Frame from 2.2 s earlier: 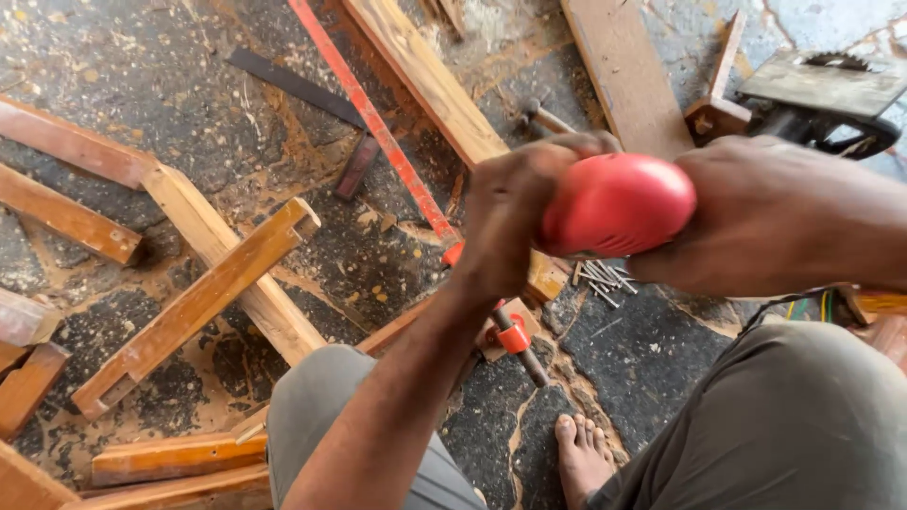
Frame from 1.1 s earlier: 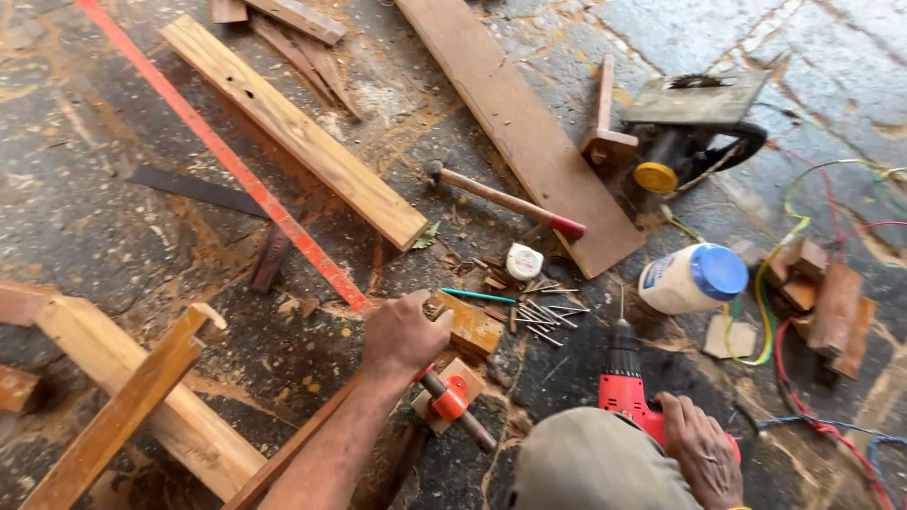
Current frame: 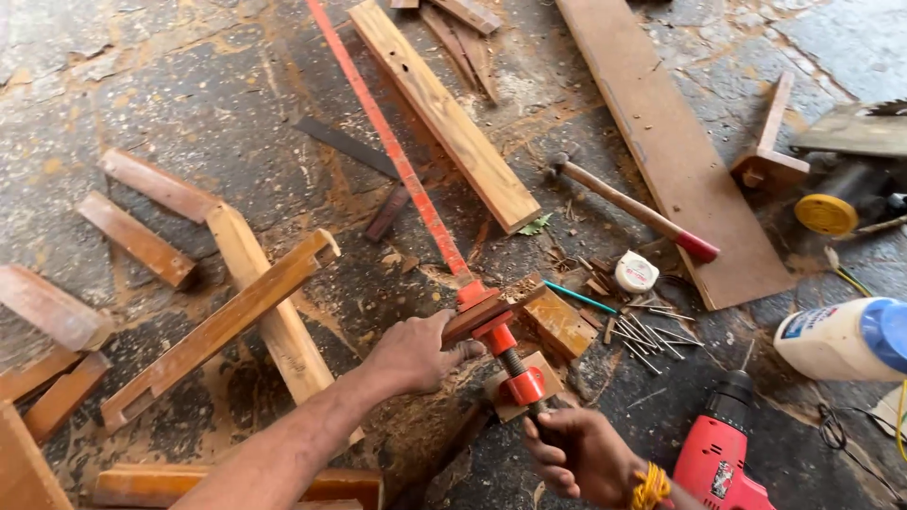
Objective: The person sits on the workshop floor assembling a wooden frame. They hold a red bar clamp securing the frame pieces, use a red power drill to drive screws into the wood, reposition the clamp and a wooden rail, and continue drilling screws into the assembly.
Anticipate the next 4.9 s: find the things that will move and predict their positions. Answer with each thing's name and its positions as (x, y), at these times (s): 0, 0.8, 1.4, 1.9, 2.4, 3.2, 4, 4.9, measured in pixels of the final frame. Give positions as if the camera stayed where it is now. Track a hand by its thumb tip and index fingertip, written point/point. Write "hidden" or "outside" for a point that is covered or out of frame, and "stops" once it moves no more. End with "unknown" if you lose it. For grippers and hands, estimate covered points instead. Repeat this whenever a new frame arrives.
long varnished wooden rail with tenons: (451, 331) (453, 308) (441, 361) (455, 376) (466, 400) (464, 401) (321, 256) (388, 341)
red bar clamp: (475, 295) (471, 286) (458, 273) (469, 292) (454, 330) stops
left hand: (475, 346)/(448, 317) (470, 328)/(459, 306) (442, 289)/(482, 348) (464, 316)/(503, 369) (475, 340)/(505, 409) (486, 333)/(519, 395) (156, 211)/(215, 197) (286, 368)/(304, 395)
right hand: (541, 414)/(533, 435) (528, 427)/(560, 416) (530, 441)/(550, 422) (531, 421)/(547, 412) (577, 355)/(593, 310) (582, 339)/(575, 336) (552, 362)/(528, 338) (521, 303)/(521, 276)

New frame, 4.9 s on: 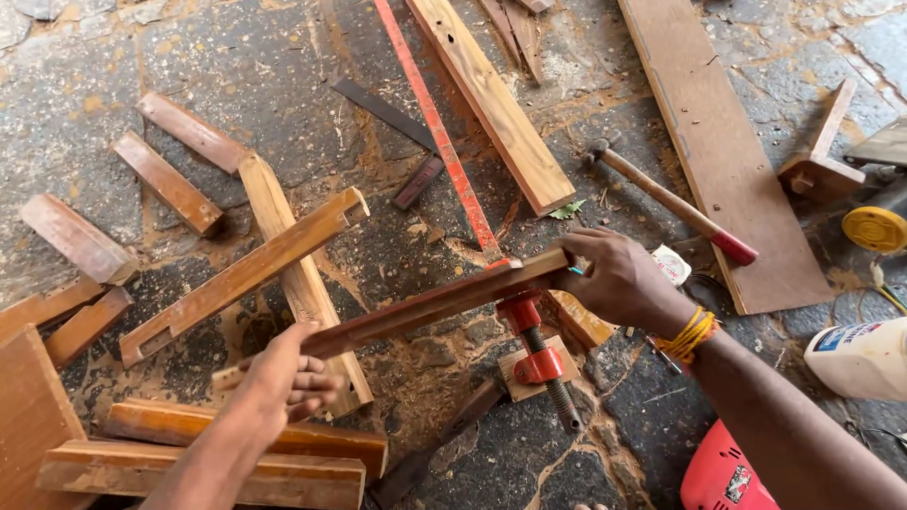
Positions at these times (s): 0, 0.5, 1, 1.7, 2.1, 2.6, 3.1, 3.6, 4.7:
long varnished wooden rail with tenons: (411, 313) (410, 318) (400, 308) (406, 313) (406, 326) (406, 327) (410, 327) (416, 333) (424, 337)
red bar clamp: (497, 264) (497, 264) (497, 264) (511, 282) (499, 266) stops
left hand: (312, 327)/(326, 356) (430, 326)/(424, 308) (424, 324)/(410, 298) (429, 333)/(409, 296) (436, 341)/(423, 314) (432, 339)/(421, 322) (422, 341)/(428, 319) (441, 343)/(436, 316) (439, 348)/(439, 329)
right hand: (548, 284)/(550, 258) (567, 318)/(573, 300) (551, 414)/(579, 415) (536, 389)/(583, 369) (520, 341)/(537, 333) (522, 346)/(540, 324) (535, 358)/(554, 327) (546, 430)/(573, 415) (543, 416)/(564, 401)

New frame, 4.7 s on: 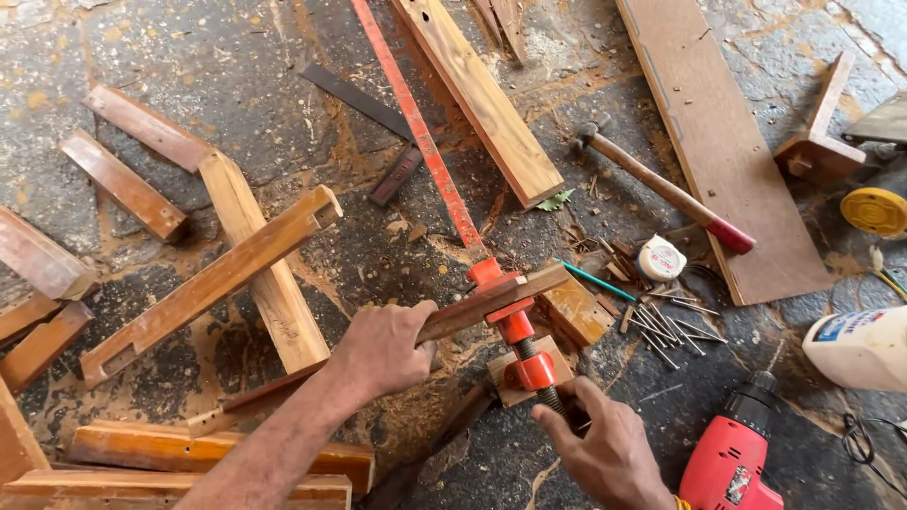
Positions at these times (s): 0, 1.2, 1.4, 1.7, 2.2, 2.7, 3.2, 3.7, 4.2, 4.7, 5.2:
long varnished wooden rail with tenons: (411, 334) (419, 334) (413, 332) (412, 333) (414, 328) (412, 326) (412, 327) (412, 324) (401, 316) (395, 300) (401, 301)
red bar clamp: (485, 271) (491, 273) (489, 269) (489, 269) (489, 267) (486, 265) (488, 267) (477, 254) stops
short yellow-brown wooden block: (572, 307) (572, 307) (572, 307) (572, 307) (572, 307) (572, 307) (572, 307) (572, 307) (583, 321) (305, 430) (291, 406)
left hand: (427, 345)/(427, 326) (425, 340)/(426, 328) (426, 341)/(425, 323) (426, 341)/(424, 326) (424, 339)/(421, 325) (425, 338)/(423, 320) (422, 339)/(423, 325) (425, 342)/(424, 314) (302, 391)/(298, 334) (267, 388)/(277, 356) (258, 390)/(266, 353)
right hand: (537, 414)/(558, 396) (566, 387)/(541, 410) (551, 398)/(552, 396) (563, 393)/(544, 410) (556, 398)/(558, 397) (563, 392)/(553, 402) (565, 390)/(552, 408) (579, 344)/(595, 326) (585, 366)/(601, 322) (340, 449)/(363, 388) (308, 427)/(335, 375)

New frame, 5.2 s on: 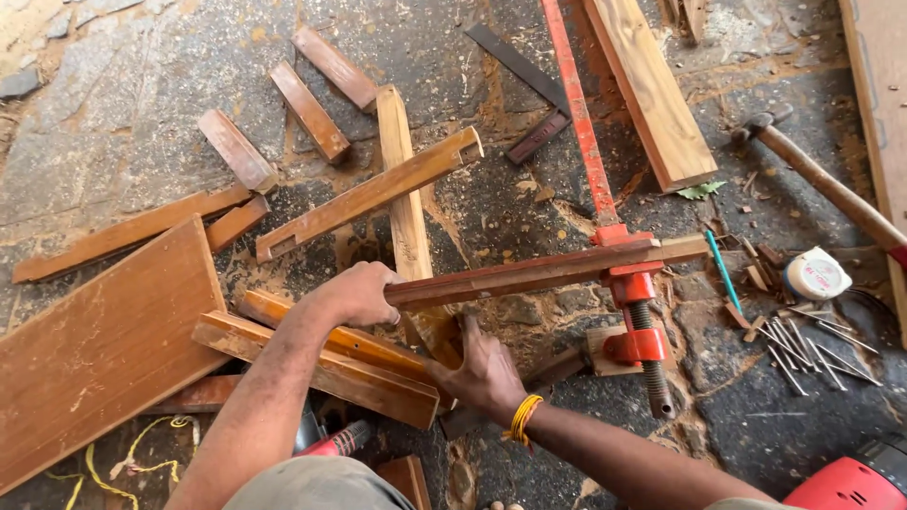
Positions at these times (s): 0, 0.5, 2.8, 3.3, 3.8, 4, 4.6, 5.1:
red power drill: (848, 486) (848, 486) (848, 486) outside hidden outside outside outside
long varnished wooden rail with tenons: (524, 276) (528, 278) (589, 309) (634, 291) (645, 263) (585, 200) stops
short yellow-brown wooden block: (438, 333) (421, 313) hidden hidden hidden hidden hidden hidden
left hand: (392, 320)/(402, 291) (395, 324)/(399, 261) (561, 328)/(574, 311) (702, 320)/(690, 291) (735, 258)/(722, 279) (821, 92)/(844, 128) (889, 51)/outside (875, 68)/(878, 170)

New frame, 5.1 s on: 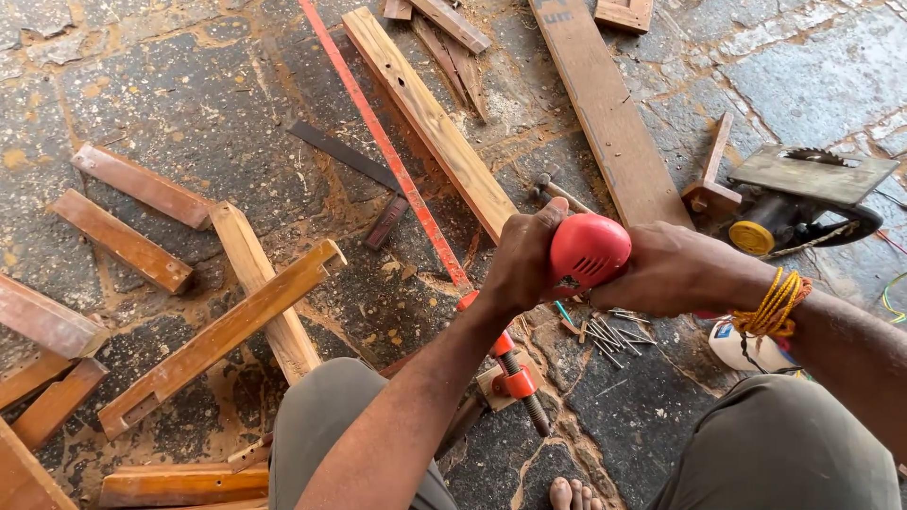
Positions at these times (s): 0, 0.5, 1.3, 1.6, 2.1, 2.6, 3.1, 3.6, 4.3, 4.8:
red power drill: (588, 251) (587, 264) (569, 270) (571, 276) (573, 281) (574, 280) (574, 282) (573, 284) (590, 274) (580, 276)
left hand: (557, 202)/(574, 253) (545, 219)/(560, 271) (526, 239)/(569, 256) (523, 244)/(571, 257) (526, 247)/(568, 265) (526, 250)/(572, 264) (528, 253)/(569, 267) (528, 245)/(562, 272) (542, 230)/(556, 272) (535, 238)/(549, 276)
right hand: (587, 306)/(597, 275) (576, 317)/(581, 280) (579, 328)/(610, 296) (577, 330)/(605, 302) (572, 334)/(603, 304) (573, 336)/(603, 308) (580, 336)/(605, 305) (587, 327)/(606, 309) (591, 323)/(611, 296) (596, 324)/(613, 302)

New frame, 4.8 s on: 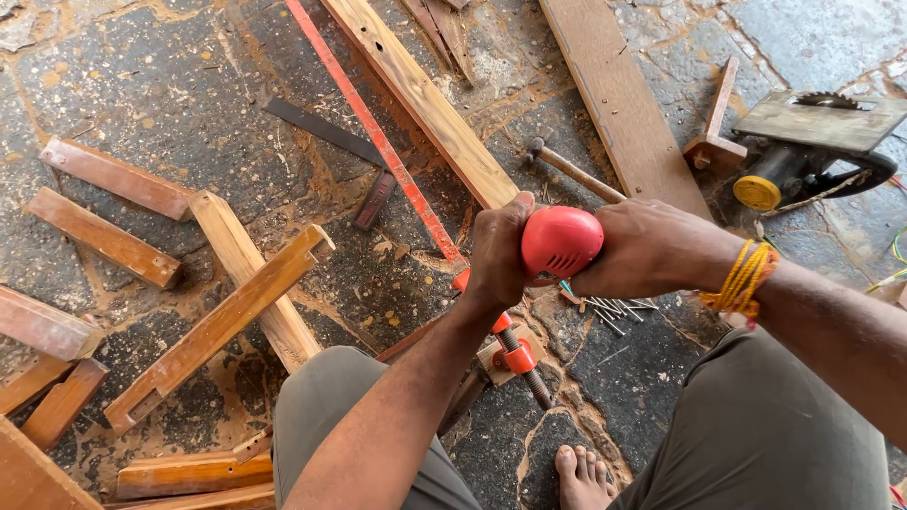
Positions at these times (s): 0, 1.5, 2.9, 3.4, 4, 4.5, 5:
red power drill: (561, 242) (549, 256) (585, 217) (584, 218) (579, 226) (578, 234) (579, 241)
left hand: (518, 203)/(535, 243) (508, 224)/(547, 239) (539, 176)/(563, 216) (538, 177)/(573, 216) (533, 187)/(550, 222) (532, 198)/(553, 235) (532, 203)/(562, 232)
right hand: (584, 290)/(602, 266) (571, 299)/(583, 269) (586, 279)/(602, 241) (590, 276)/(613, 247) (589, 278)/(613, 247) (583, 283)/(612, 251) (594, 288)/(615, 255)

